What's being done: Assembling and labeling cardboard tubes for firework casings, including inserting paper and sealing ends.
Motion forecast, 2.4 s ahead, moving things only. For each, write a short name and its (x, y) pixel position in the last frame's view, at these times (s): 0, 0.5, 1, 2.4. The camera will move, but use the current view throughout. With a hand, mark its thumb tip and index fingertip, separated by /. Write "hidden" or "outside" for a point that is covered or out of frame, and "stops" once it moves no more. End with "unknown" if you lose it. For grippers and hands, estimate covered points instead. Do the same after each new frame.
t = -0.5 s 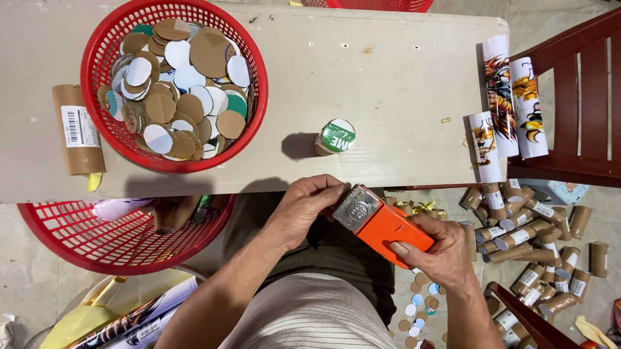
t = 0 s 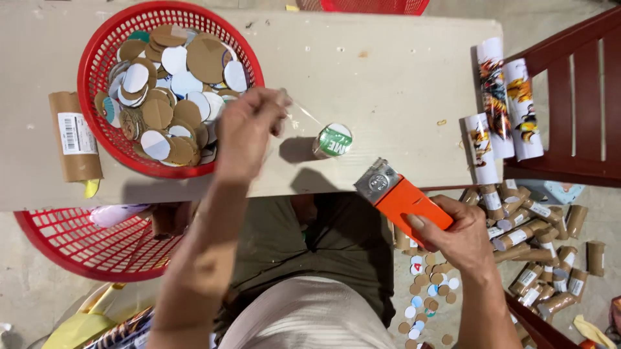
orange tape dispenser: (403, 202) (392, 183) (388, 176) (430, 214)
short cardboard tube with green and white cap: (333, 142) (333, 142) (345, 140) hidden
left hand: (302, 109)/(307, 116) (318, 118)/(318, 123) (369, 144)/(351, 113) (335, 142)/(340, 119)
right hand: (409, 215)/(414, 214) (395, 187)/(404, 196) (384, 178)/(401, 187) (436, 224)/(443, 234)

